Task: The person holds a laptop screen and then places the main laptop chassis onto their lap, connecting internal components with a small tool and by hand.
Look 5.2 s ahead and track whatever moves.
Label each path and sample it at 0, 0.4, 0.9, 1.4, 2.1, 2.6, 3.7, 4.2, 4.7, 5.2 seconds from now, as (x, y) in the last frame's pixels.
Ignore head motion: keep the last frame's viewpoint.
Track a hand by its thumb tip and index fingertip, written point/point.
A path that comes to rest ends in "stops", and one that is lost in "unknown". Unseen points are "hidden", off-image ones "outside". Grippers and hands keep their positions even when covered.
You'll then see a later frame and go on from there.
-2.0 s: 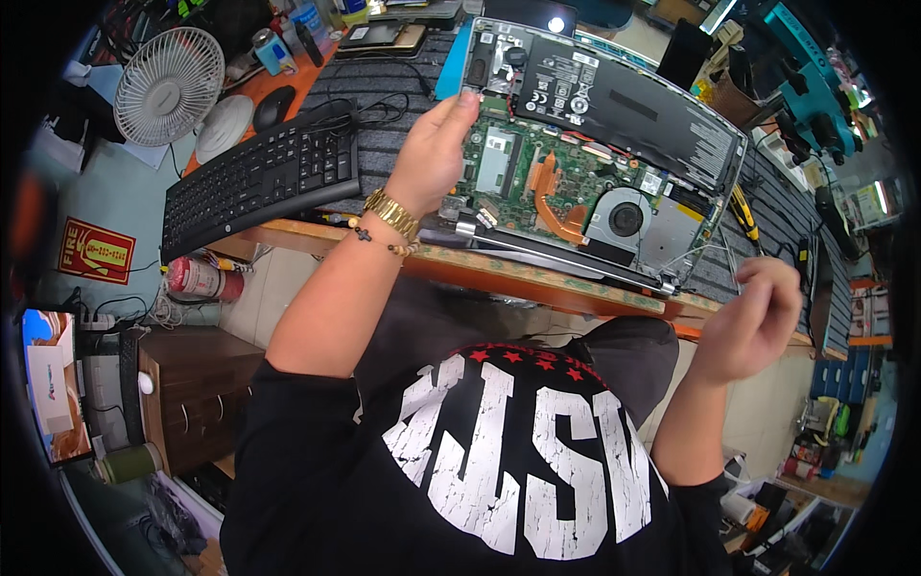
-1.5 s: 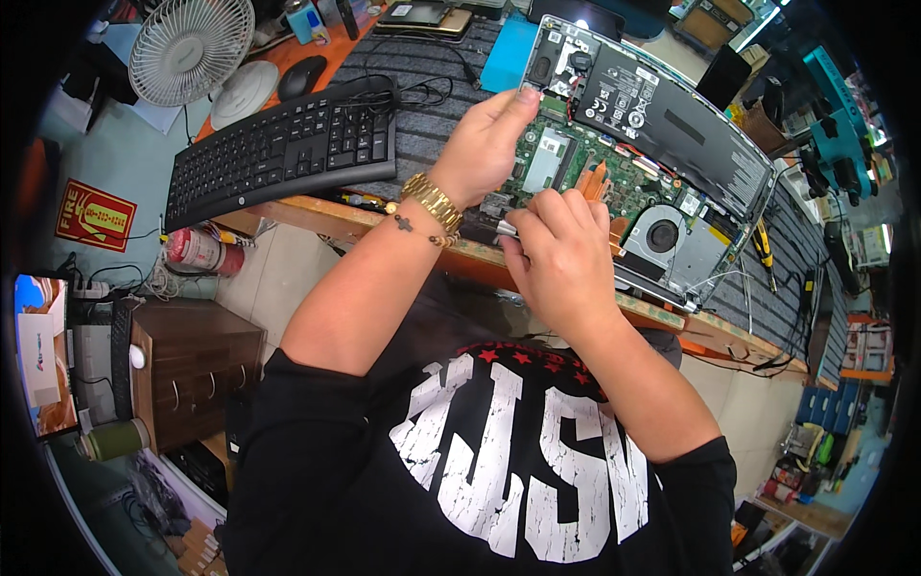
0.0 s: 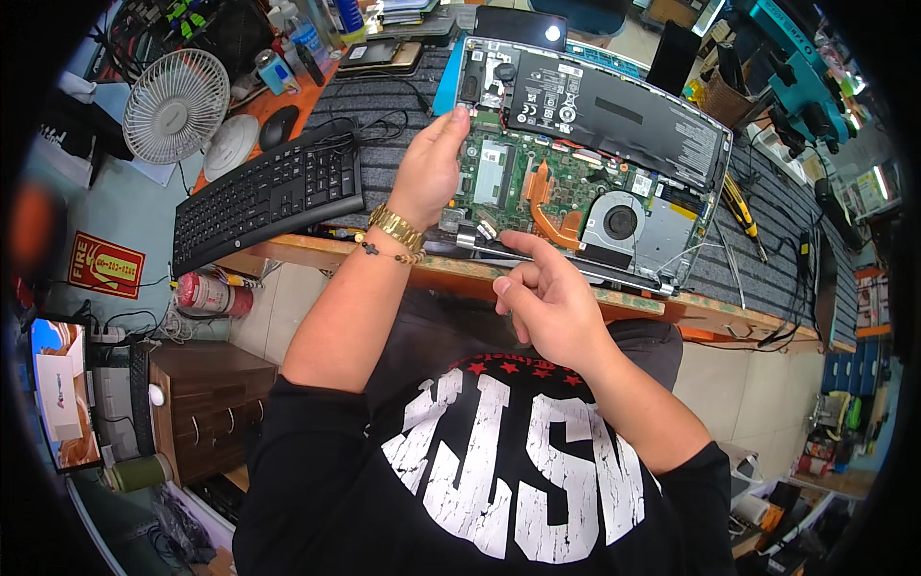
open laptop with exposed motherboard: (583, 170) (580, 169) (580, 166) (580, 167) (579, 168) (584, 172) (564, 200) (566, 202) (586, 215) (584, 215)
metal tweezers: (734, 259) (734, 259) (734, 259) (734, 259) (734, 259) (734, 259) (734, 259) (734, 259) (734, 259) (751, 239)
left hand: (460, 109)/(494, 116) (463, 111)/(495, 117) (458, 115)/(490, 122) (458, 113)/(490, 123) (442, 120)/(473, 122) (438, 117)/(470, 122) (481, 141)/(465, 151) (448, 161)/(454, 165) (457, 260)/(459, 207) (483, 318)/(464, 229)
right hand: (500, 288)/(503, 251) (498, 272)/(501, 245) (495, 269)/(499, 247) (498, 272)/(504, 244) (769, 249)/(764, 230) (685, 283)/(699, 241) (691, 287)/(687, 248) (692, 281)/(688, 244) (743, 263)/(743, 243) (732, 256)/(736, 249)

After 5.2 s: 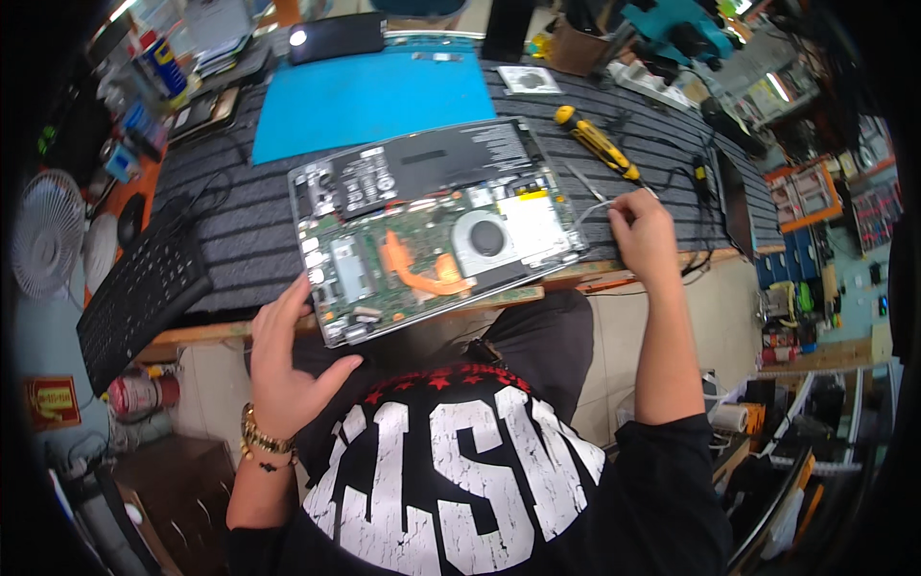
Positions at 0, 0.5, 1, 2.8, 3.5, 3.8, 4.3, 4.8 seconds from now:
open laptop with exposed motherboard: (432, 225) (420, 228) (410, 228) (411, 228) (417, 232) (419, 233) (426, 234) (446, 231)
metal tweezers: (633, 197) (502, 232) (368, 321) (373, 322) (590, 271) (657, 256) (683, 233) (647, 193)
left hand: (359, 362)/(308, 281) (376, 366)/(334, 292) (373, 361)/(333, 292) (371, 358)/(334, 294) (362, 354)/(352, 350) (358, 349)/(350, 346) (356, 349)/(345, 336) (378, 357)/(359, 305)
right hand: (620, 213)/(623, 205) (599, 271)/(585, 233) (391, 331)/(392, 328) (380, 330)/(377, 331) (576, 274)/(572, 271) (653, 254)/(640, 253) (681, 228)/(666, 227) (654, 218)/(654, 218)

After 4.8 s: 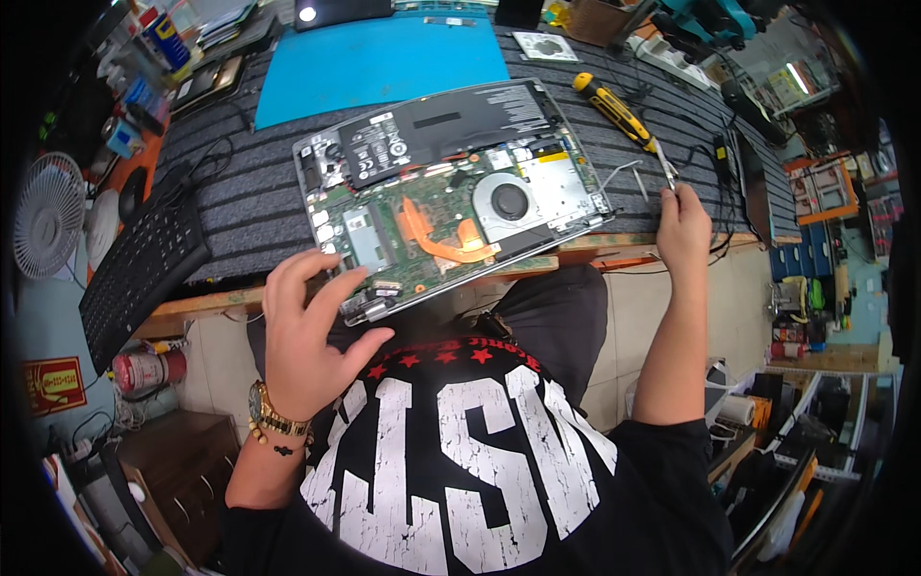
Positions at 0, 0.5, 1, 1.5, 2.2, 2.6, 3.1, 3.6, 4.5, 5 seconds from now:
metal tweezers: (665, 164) (660, 197) stops
left hand: (378, 331)/(356, 276) (388, 341)/(369, 297) (394, 345)/(370, 293) (389, 342)/(372, 295) (389, 328)/(375, 301) (390, 326)/(375, 300) (385, 327)/(374, 301) (367, 295)/(355, 272) (370, 298)/(359, 277) (365, 299)/(358, 279)
right hand: (671, 191)/(672, 192) (557, 294)/(553, 274) (427, 321)/(418, 293) (421, 322)/(416, 299) (419, 320)/(417, 302) (420, 316)/(420, 303) (418, 322)/(419, 307) (421, 332)/(419, 313) (431, 331)/(413, 309) (430, 331)/(416, 308)

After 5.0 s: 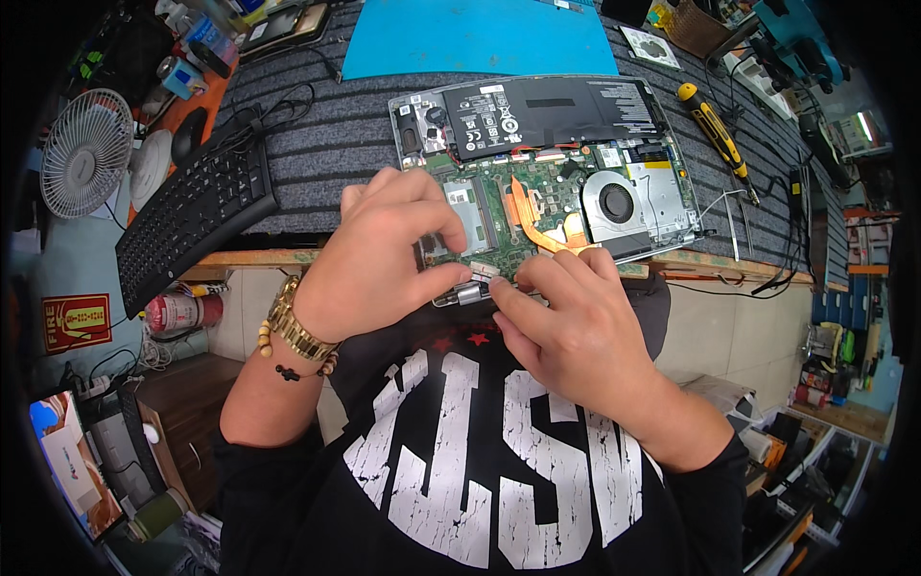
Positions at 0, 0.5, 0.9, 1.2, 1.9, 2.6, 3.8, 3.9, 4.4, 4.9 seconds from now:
right hand: (519, 320)/(510, 294) (520, 323)/(505, 298) (525, 328)/(493, 296) (524, 326)/(503, 293) (500, 286)/(515, 283) (500, 284)/(513, 282) (518, 276)/(520, 279) stops

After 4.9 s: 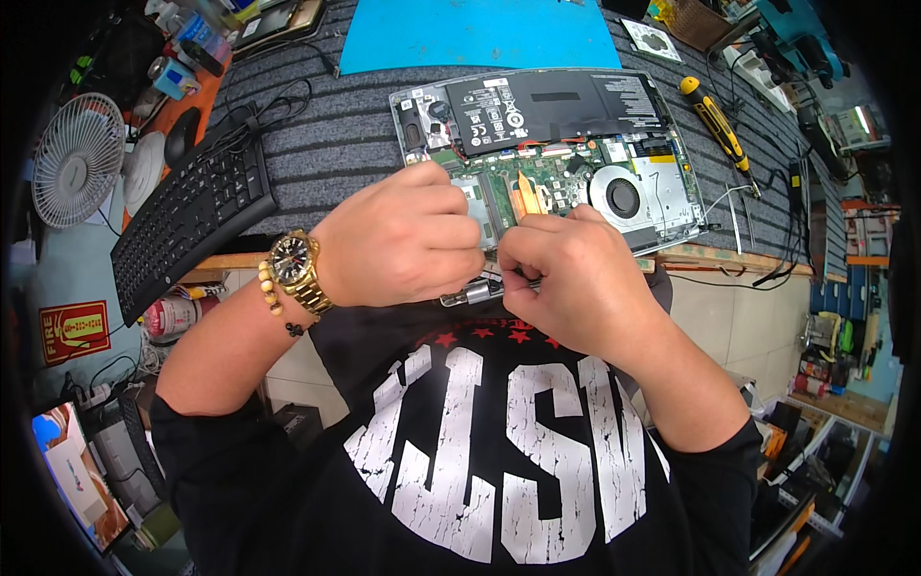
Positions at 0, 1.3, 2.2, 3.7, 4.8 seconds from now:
left hand: (460, 271)/(466, 258) (457, 268)/(459, 260) (461, 266)/(455, 263) (461, 268)/(454, 261) (442, 320)/(422, 270)
right hand: (526, 276)/(528, 276) (526, 277)/(525, 276) (519, 279)/(520, 274) (517, 281)/(517, 270) (698, 276)/(698, 264)

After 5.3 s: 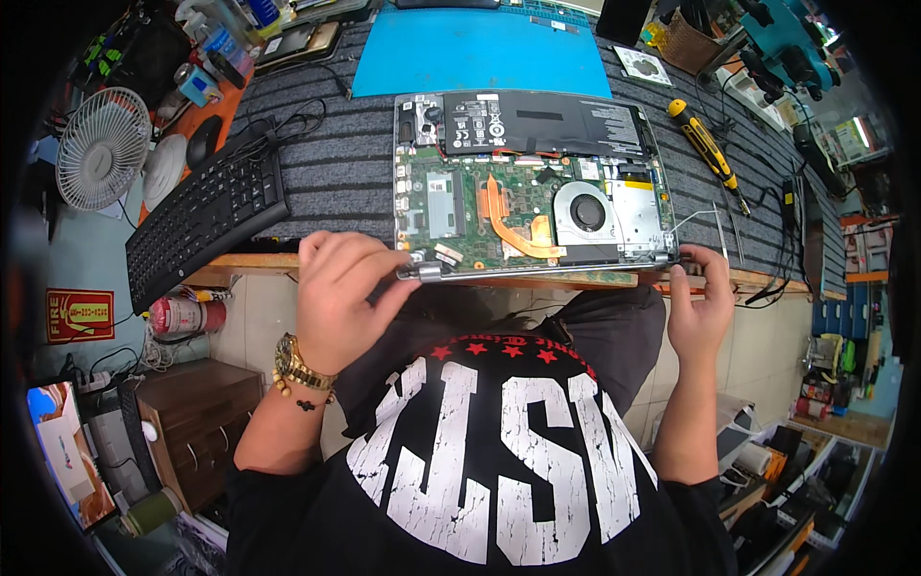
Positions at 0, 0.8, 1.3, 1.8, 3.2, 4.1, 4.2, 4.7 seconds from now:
left hand: (407, 287)/(397, 263) (388, 247)/(378, 253) (390, 234)/(368, 222) (395, 233)/(371, 215) (384, 271)/(371, 236) (380, 268)/(367, 237) (380, 268)/(367, 236) (392, 269)/(370, 234)
right hand: (683, 269)/(688, 252) (681, 264)/(682, 263) (679, 267)/(680, 267) (678, 267)/(681, 268) (663, 296)/(664, 289) (653, 263)/(663, 240) (654, 265)/(662, 241) (652, 257)/(662, 251)

